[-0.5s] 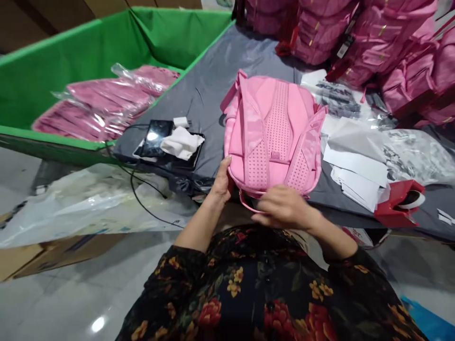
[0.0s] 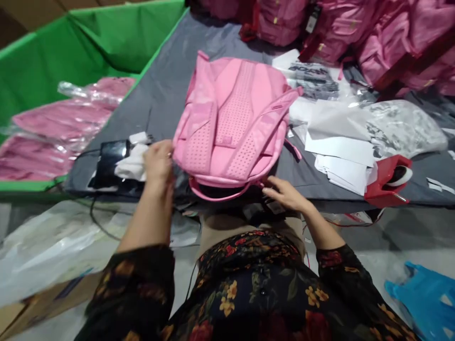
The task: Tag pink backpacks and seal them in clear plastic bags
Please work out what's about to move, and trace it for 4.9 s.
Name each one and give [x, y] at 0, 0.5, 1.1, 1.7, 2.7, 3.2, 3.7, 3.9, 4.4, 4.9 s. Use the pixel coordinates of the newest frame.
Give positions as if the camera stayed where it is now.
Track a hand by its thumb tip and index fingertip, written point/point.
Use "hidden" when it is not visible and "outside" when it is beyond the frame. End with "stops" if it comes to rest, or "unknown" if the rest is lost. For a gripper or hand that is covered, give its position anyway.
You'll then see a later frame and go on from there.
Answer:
pink backpack: [235, 121] [222, 127] [216, 124] stops
translucent white tag sleeve: hidden hidden hidden [299, 225] [279, 212] [253, 199] [253, 202] [252, 202] [255, 206] [242, 208]
black hang tag with barcode: [274, 207] [274, 207] [274, 207] [274, 207] [232, 236] [229, 220] [226, 219] [223, 221] [224, 222] hidden
left hand: [168, 135]/[172, 140] [227, 181]/[217, 158] [228, 189]/[228, 174] [291, 200]/[286, 199] [247, 201]/[249, 206] [248, 203]/[241, 200] [237, 188]/[237, 187] [237, 191]/[235, 187] [240, 185]/[239, 184] [232, 192]/[235, 190]
right hand: [260, 191]/[259, 188] [337, 168]/[343, 169] [350, 165]/[351, 168] [294, 204]/[297, 198] [264, 194]/[272, 199] [243, 188]/[249, 189] [242, 188]/[246, 187] [244, 184]/[248, 186] [239, 180]/[248, 181] [237, 196]/[237, 196]

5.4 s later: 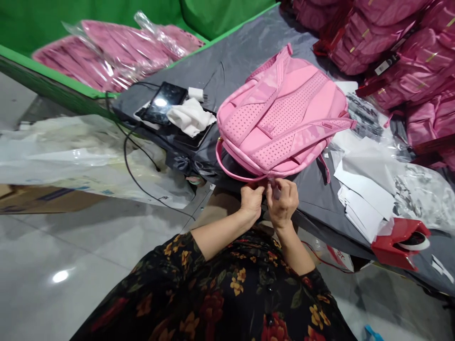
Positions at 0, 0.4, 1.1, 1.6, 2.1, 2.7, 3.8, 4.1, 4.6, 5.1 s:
translucent white tag sleeve: [265, 204] [267, 203] [269, 202] [276, 205] [279, 208] [278, 206] [278, 207] [273, 210] [274, 211] [304, 236]
left hand: [269, 182]/[265, 181] [268, 184]/[264, 185] [273, 185]/[272, 182] [275, 191]/[266, 192] [280, 196]/[268, 193] [280, 195]/[270, 195] [276, 188]/[273, 186] [279, 189]/[274, 187] [279, 190]/[271, 185] [249, 137]/[247, 148]
right hand: [272, 185]/[272, 181] [267, 187]/[266, 186] [271, 182]/[271, 189] [372, 225]/[365, 228] [400, 250]/[401, 259] [376, 238]/[375, 254] [283, 192]/[285, 192] [277, 190]/[281, 184] [276, 187]/[274, 199] [313, 232]/[307, 226]

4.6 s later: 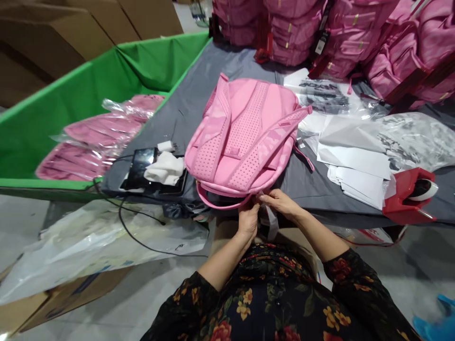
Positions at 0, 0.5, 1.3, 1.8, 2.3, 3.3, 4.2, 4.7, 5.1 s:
pink backpack: [243, 135] [243, 135] [260, 177] [269, 159] [265, 154] [259, 166] [269, 172] [268, 172] [259, 165]
translucent white tag sleeve: [268, 218] [309, 227] hidden hidden hidden hidden hidden hidden hidden
left hand: [264, 197]/[260, 194] [202, 169]/[212, 176] [201, 123]/[197, 121] unknown
right hand: [257, 196]/[265, 206] [310, 223]/[308, 218] [221, 119]/[216, 112] [216, 111]/[217, 111] [213, 118]/[220, 127] [246, 194]/[246, 197] [308, 105]/[313, 104] [336, 66]/[346, 79] [294, 82]/[303, 81]

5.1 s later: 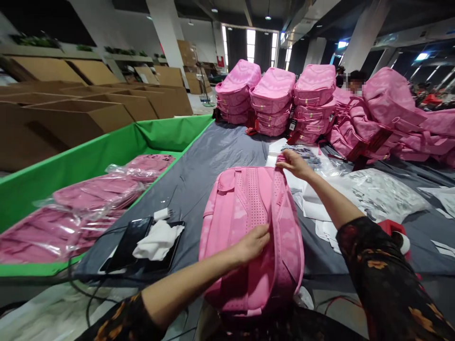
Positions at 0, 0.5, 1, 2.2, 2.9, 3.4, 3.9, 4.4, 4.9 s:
pink backpack: [250, 235] [251, 239] [253, 252] [252, 243] [247, 215] [246, 207] [246, 221] [252, 240] [253, 239]
left hand: [275, 234]/[277, 242] [232, 167]/[227, 174] [240, 194]/[239, 183] [259, 201]/[255, 191] [246, 189]/[251, 187] [263, 248]/[260, 250] [258, 213]/[256, 197] [259, 230]/[257, 208] [261, 229]/[258, 207]
right hand: [273, 164]/[279, 162] [257, 177]/[257, 169] [262, 193]/[260, 185] [271, 183]/[270, 176] [247, 226]/[242, 216] [248, 213]/[242, 210] [240, 261]/[242, 260] [281, 176]/[283, 176] unknown

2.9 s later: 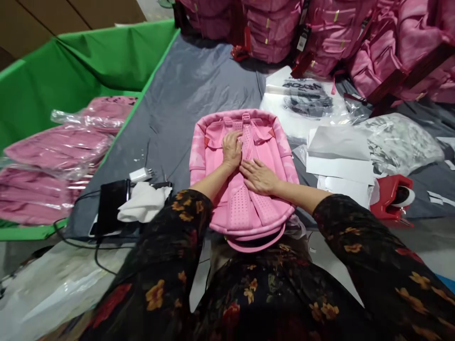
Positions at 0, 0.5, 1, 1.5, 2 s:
pink backpack: [244, 173] [242, 164] [243, 179] [250, 197] [252, 196]
left hand: [240, 142]/[246, 139] [262, 206]/[259, 206] [256, 170]/[253, 152] [258, 188]/[255, 165] [259, 187]/[255, 164]
right hand: [244, 185]/[238, 173] [244, 171]/[237, 168] [240, 217]/[241, 215] [284, 125]/[286, 125] unknown

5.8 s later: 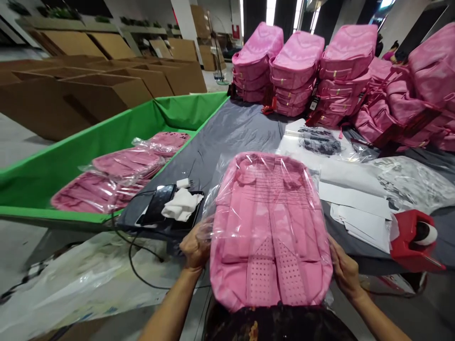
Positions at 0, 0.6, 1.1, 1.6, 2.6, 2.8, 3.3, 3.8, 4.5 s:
pink backpack: [269, 232] [269, 225] [263, 187] [263, 172] [263, 172] [263, 172] [263, 172] [263, 172] [274, 171]
translucent white tag sleeve: hidden hidden [309, 251] [309, 251] [309, 254] [310, 262] [314, 210] hidden hidden
black hang tag with barcode: hidden hidden hidden [287, 247] [292, 266] [295, 251] [301, 211] hidden hidden
clear plastic bag: [264, 204] [269, 231] [263, 194] [262, 193] [265, 194] [265, 191] [274, 190] [262, 189] [263, 187]
left hand: [204, 229]/[211, 225] [213, 278]/[218, 278] [228, 231]/[227, 233] [263, 243]/[264, 245] [294, 242]/[306, 237] [298, 249]/[295, 249] [290, 214]/[292, 204] [311, 202]/[311, 191] [287, 203]/[296, 198]
right hand: [331, 250]/[322, 234] [322, 272]/[322, 282] [310, 225]/[309, 229] [316, 232]/[313, 241] [298, 266]/[297, 264] [301, 271]/[298, 263] [339, 199]/[330, 194] [322, 230]/[324, 222] [317, 242]/[314, 255]

